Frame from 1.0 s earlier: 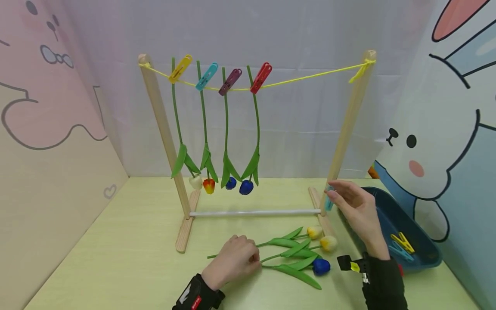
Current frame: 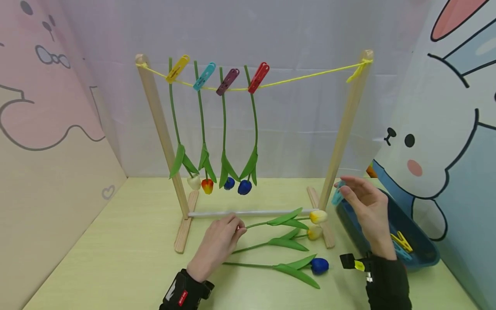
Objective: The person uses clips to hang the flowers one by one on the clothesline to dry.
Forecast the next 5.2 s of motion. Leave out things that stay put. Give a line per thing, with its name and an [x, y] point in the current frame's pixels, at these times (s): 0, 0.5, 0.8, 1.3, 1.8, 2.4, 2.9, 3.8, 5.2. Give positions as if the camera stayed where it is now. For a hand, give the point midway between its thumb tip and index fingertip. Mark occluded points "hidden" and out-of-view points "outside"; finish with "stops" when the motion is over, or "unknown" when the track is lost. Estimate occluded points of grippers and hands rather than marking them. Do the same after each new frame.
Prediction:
yellow and white tulip: [273, 222] [262, 206] [260, 204] [259, 200] [262, 211] [254, 207] [245, 224] [259, 194] hidden
light blue clothespin: [339, 194] [339, 193] [338, 194] [341, 193] [341, 192] [339, 192] [339, 193] [337, 169] hidden
left hand: [244, 232] [237, 222] [236, 221] [231, 216] [229, 211] [222, 203] [216, 205] [241, 176] unknown
right hand: [341, 184] [341, 184] [341, 184] [344, 183] [344, 182] [343, 183] [342, 183] [342, 157] unknown

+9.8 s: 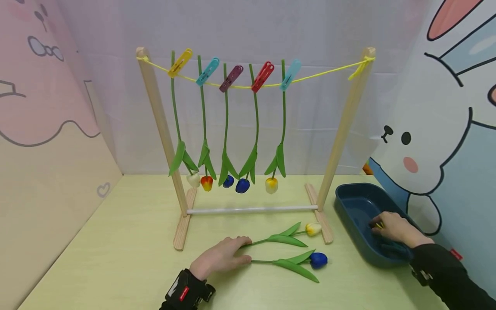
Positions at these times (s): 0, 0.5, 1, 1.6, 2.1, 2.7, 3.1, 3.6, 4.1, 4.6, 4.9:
yellow and white tulip: [270, 239] [270, 239] [270, 239] [270, 239] [270, 239] [270, 239] [270, 239] [271, 242] [270, 236] [268, 222] [266, 216]
yellow clothespin: [379, 226] [380, 222] [380, 218] [372, 201] [357, 195] [354, 197] [353, 197] [357, 195] [360, 194] stops
left hand: [252, 253] [252, 253] [252, 253] [251, 253] [251, 253] [249, 252] [243, 254] [241, 253] [236, 239] [239, 230] [237, 226]
right hand: [371, 228] [374, 228] [376, 217] [365, 187] [355, 179] [351, 183] [350, 185] [356, 183] [359, 182] [360, 182] [363, 182]

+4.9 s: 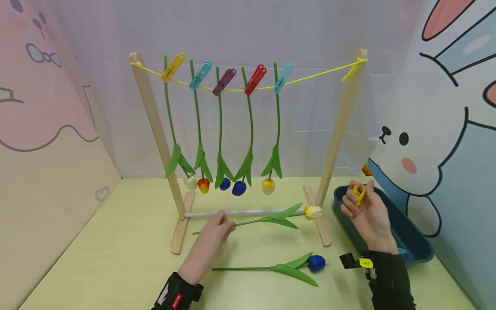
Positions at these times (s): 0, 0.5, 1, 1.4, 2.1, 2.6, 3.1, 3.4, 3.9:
yellow and white tulip: [263, 219] [261, 208] [262, 220] [251, 223] [264, 198] [282, 167] [302, 146] [300, 143] [299, 141]
yellow clothespin: [360, 195] [360, 195] [358, 194] [359, 194] [358, 180] [360, 113] [330, 66] [318, 66] [311, 71]
left hand: [234, 230] [233, 224] [230, 216] [219, 206] [237, 176] [286, 139] [306, 113] [303, 107] [303, 106]
right hand: [359, 183] [360, 182] [360, 181] [361, 181] [360, 167] [365, 105] [338, 47] [325, 45] [318, 49]

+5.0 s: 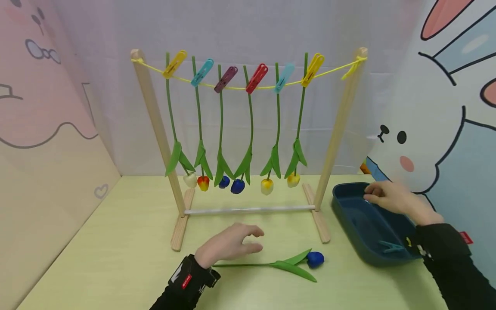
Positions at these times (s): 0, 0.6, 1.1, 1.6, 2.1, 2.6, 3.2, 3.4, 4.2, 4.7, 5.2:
teal clothespin: [391, 247] [391, 247] [391, 247] [380, 242] [378, 239] [375, 205] [349, 183] [346, 183] [348, 187] [353, 188] [353, 189]
left hand: [264, 242] [251, 262] stops
right hand: [363, 195] [376, 237] unknown

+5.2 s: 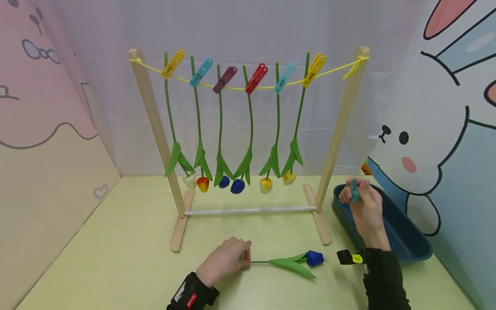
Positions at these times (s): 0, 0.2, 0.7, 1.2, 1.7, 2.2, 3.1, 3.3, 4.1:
blue tulip: [272, 262] [272, 256] [273, 244] [271, 237] [267, 232] [264, 232] [285, 201] [294, 191] [321, 152]
teal clothespin: [354, 191] [355, 191] [356, 191] [356, 191] [355, 191] [355, 190] [353, 169] [355, 153] [362, 82]
left hand: [249, 266] [248, 257] [250, 240] [250, 230] [249, 221] [244, 218] [280, 184] [292, 176] [324, 125]
right hand: [353, 183] [354, 183] [355, 183] [354, 183] [354, 183] [354, 181] [355, 160] [358, 146] [364, 72]

